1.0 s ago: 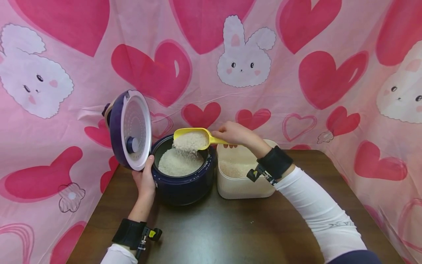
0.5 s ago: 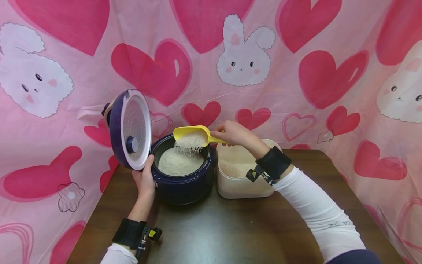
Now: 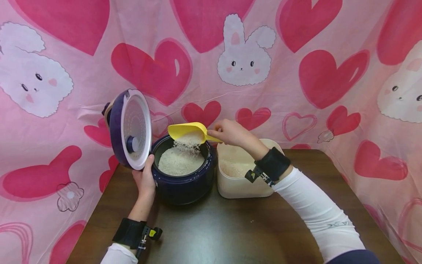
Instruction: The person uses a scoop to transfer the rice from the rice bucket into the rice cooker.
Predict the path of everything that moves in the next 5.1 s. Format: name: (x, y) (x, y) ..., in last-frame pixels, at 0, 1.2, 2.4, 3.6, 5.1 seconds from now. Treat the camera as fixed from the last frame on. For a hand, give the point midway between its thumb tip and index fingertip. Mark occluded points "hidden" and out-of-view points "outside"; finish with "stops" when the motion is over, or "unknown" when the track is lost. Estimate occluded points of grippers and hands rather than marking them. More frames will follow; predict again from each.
yellow plastic scoop: (195, 133) (194, 135) (220, 150) (267, 216) (256, 227)
right hand: (209, 136) (208, 141) (239, 162) (284, 238) (270, 250)

